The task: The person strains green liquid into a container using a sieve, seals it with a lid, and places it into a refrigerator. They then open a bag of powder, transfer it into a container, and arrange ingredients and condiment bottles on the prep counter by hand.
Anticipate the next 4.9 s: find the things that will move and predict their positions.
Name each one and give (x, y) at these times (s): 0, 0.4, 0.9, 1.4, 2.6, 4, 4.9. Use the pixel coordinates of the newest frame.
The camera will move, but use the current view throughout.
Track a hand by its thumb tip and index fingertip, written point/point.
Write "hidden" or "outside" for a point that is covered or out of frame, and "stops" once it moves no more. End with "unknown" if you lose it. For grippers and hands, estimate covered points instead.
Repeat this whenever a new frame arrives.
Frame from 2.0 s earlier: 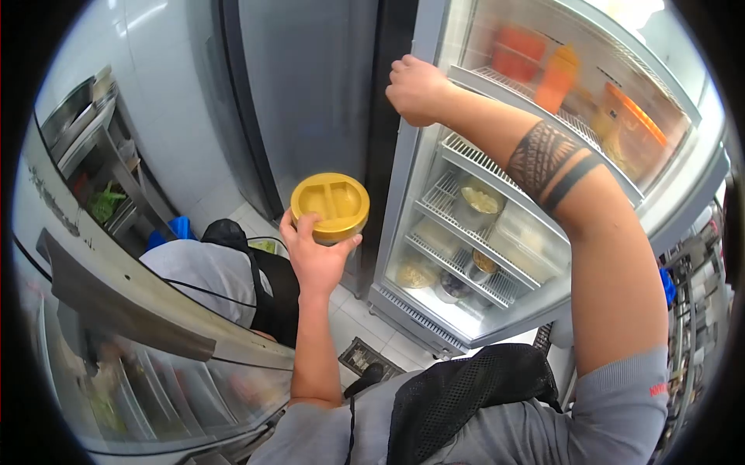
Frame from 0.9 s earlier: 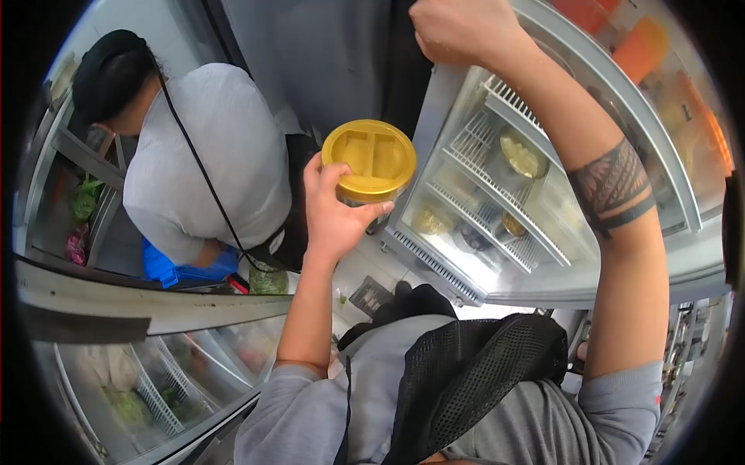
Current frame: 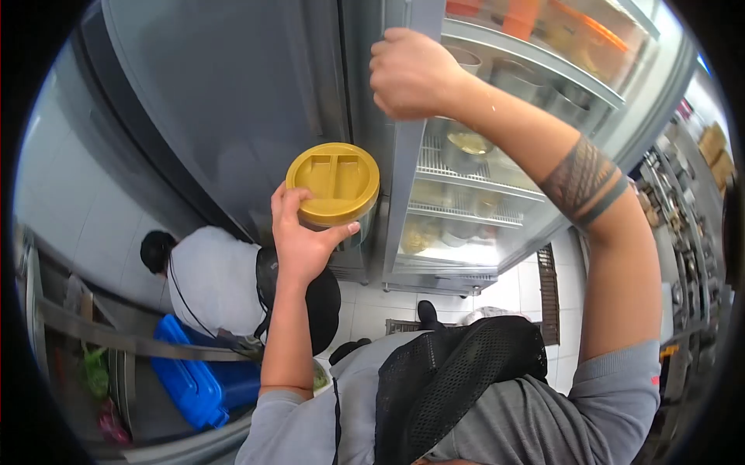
yellow-lidded container of green liquid: (333, 187) (368, 156) (524, 2) hidden hidden hidden hidden
glass refrigerator door: (506, 145) (593, 178) (675, 274) (644, 230) (455, 137) stops
plastic bag of orange packets: hidden hidden hidden hidden (448, 443) (434, 433) (484, 421)
left hand: (349, 224)/(310, 191) (366, 181)/(335, 133) outside outside (487, 357)/(489, 353) (455, 362)/(455, 361) (490, 349)/(488, 347)
right hand: (391, 90)/(403, 88) (503, 282)/(525, 298) (548, 359)/(560, 380) (517, 354)/(528, 355) (413, 437)/(409, 439) (426, 440)/(419, 446) (459, 440)/(450, 443)

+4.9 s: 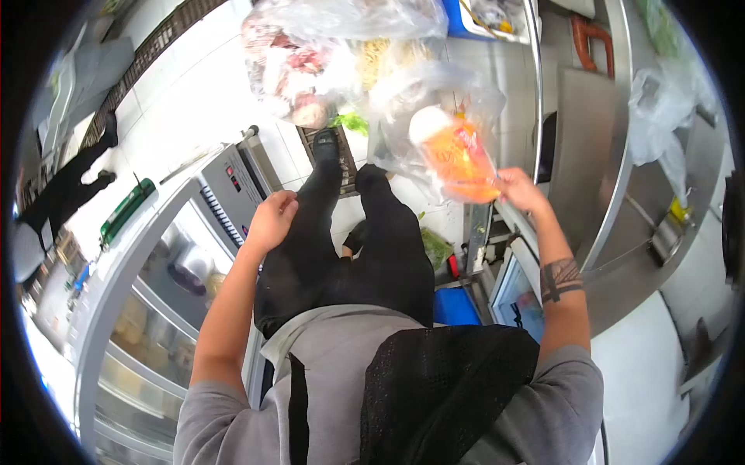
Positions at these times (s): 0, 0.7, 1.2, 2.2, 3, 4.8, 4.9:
plastic bag of orange packets: (452, 145) (400, 122) outside hidden hidden hidden hidden
left hand: (294, 204)/(293, 197) (114, 208)/(116, 198) (82, 157)/(90, 151) unknown
right hand: (489, 179)/(492, 191) (447, 139)/(466, 143) unknown

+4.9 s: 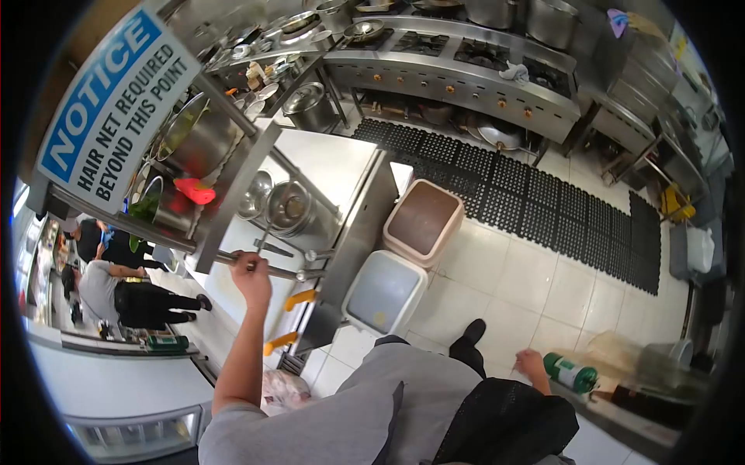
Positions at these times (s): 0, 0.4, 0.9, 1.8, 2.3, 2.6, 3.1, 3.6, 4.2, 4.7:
left hand: (263, 262)/(259, 260) (259, 249)/(256, 250) (231, 266)/(233, 263) (452, 148)/(453, 146) (276, 85)/(277, 90) (246, 92)/(246, 94) (221, 123)/(217, 127) stops
right hand: (518, 354)/(516, 357) (575, 283)/(574, 286) (581, 207)/(587, 211) (411, 75)/(409, 79) (312, 33)/(310, 35) (266, 34)/(265, 37) (256, 42)/(256, 44) (282, 39)/(283, 42) (293, 40)/(294, 43) (285, 35)/(284, 39)

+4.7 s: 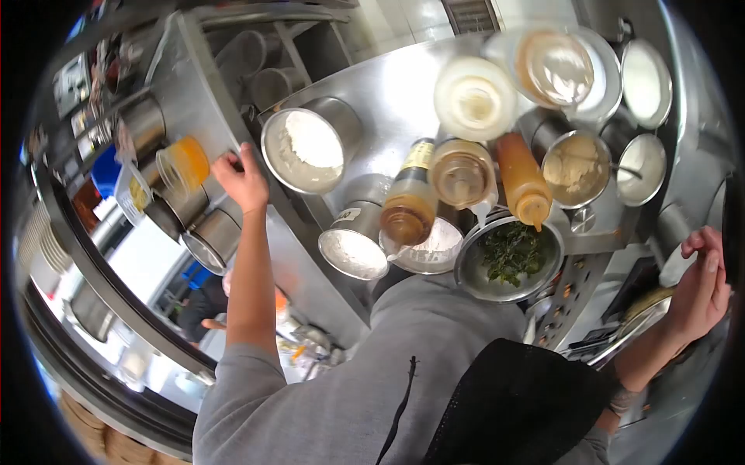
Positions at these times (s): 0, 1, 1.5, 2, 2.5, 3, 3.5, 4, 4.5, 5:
plastic bag of orange packets: (279, 305) (279, 305) (279, 305) (279, 305) (279, 305) (279, 305) (279, 305) (279, 305) (279, 305) (255, 298)
clear round plastic tub: hidden hidden hidden hidden (264, 35) (262, 338) (326, 384) (317, 392) (299, 358) (289, 358)
clear round plastic lid: hidden hidden hidden hidden (270, 20) (280, 267) (349, 337) (332, 345) (275, 321) (263, 309)
left hand: (247, 144)/(238, 161) (239, 172)/(227, 165) (234, 170)/(221, 161) (238, 171)/(227, 162) (240, 170)/(224, 159) (254, 302)/(256, 274) (315, 342)/(331, 328) (301, 337)/(317, 328) (304, 324)/(297, 316) (251, 319)/(241, 319)
right hand: (712, 260)/(708, 232) (266, 63)/(258, 54) (279, 60)/(277, 51) (257, 72)/(258, 67) (241, 12)/(248, 4) (248, 292)/(243, 286) (325, 350)/(321, 344) (323, 360)/(310, 350) (283, 342)/(274, 345) (321, 348)/(311, 342)

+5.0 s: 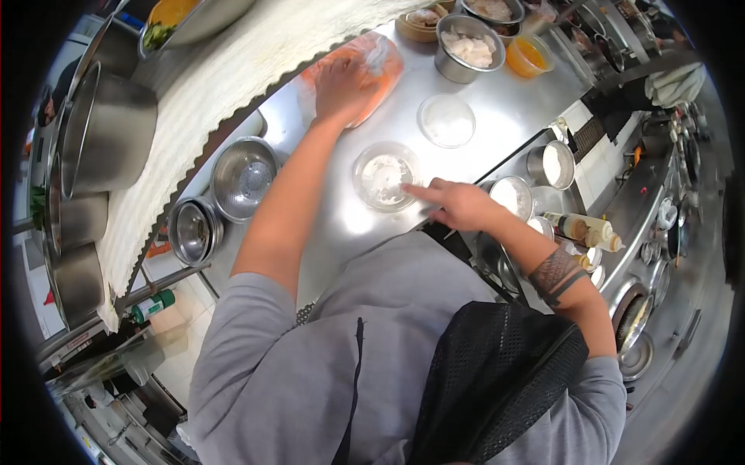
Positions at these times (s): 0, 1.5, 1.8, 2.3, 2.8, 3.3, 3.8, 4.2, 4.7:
plastic bag of orange packets: (355, 77) (370, 160) (367, 159) (365, 159) (359, 161) (363, 155) (355, 167) (351, 176) (356, 172)
left hand: (371, 77)/(357, 56) (359, 201)/(356, 190) (350, 192)/(349, 184) (350, 184)/(347, 177) (351, 184)/(347, 176) (339, 217)/(340, 210) (345, 241)/(362, 222) (303, 245)/(301, 225) (311, 226)/(302, 209)
right hand: (435, 212)/(424, 194) (412, 220)/(397, 200) (402, 206)/(397, 198) (388, 213)/(381, 203) (383, 166)/(385, 168) (414, 193)/(390, 185) (406, 215)/(374, 210) (387, 179)/(385, 175) (409, 262)/(390, 249)

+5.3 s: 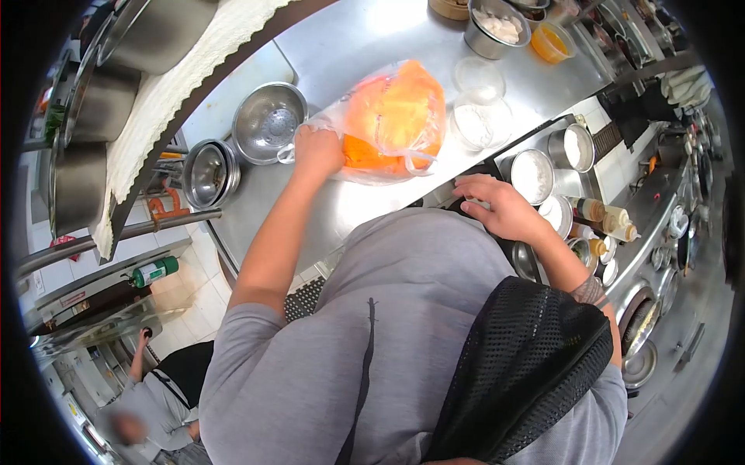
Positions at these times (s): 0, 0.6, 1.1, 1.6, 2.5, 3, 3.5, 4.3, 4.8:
plastic bag of orange packets: (384, 121) (380, 125) (386, 127) (384, 127) (389, 167) (382, 134) stops
clear round plastic lid: (480, 79) (480, 79) (480, 79) (480, 79) (480, 79) (480, 79) (480, 79) (492, 109) (482, 119)
small bag of white powder: hidden hidden (355, 146) (413, 134) (452, 95) (483, 120) stops
left hand: (332, 152)/(327, 146) (339, 164)/(325, 156) (339, 168)/(338, 126) (406, 159)/(397, 116) (434, 118)/(460, 73) (474, 121)/(482, 105) (461, 73)/(454, 66) (469, 105)/(474, 101) (463, 118)/(460, 95)
right hand: (468, 207)/(461, 194) (460, 195)/(452, 186) (441, 184)/(419, 160) (448, 131)/(447, 117) (494, 184)/(492, 162) (518, 224)/(519, 214) (526, 115)/(520, 111) (520, 110)/(520, 105) (508, 127)/(512, 118)

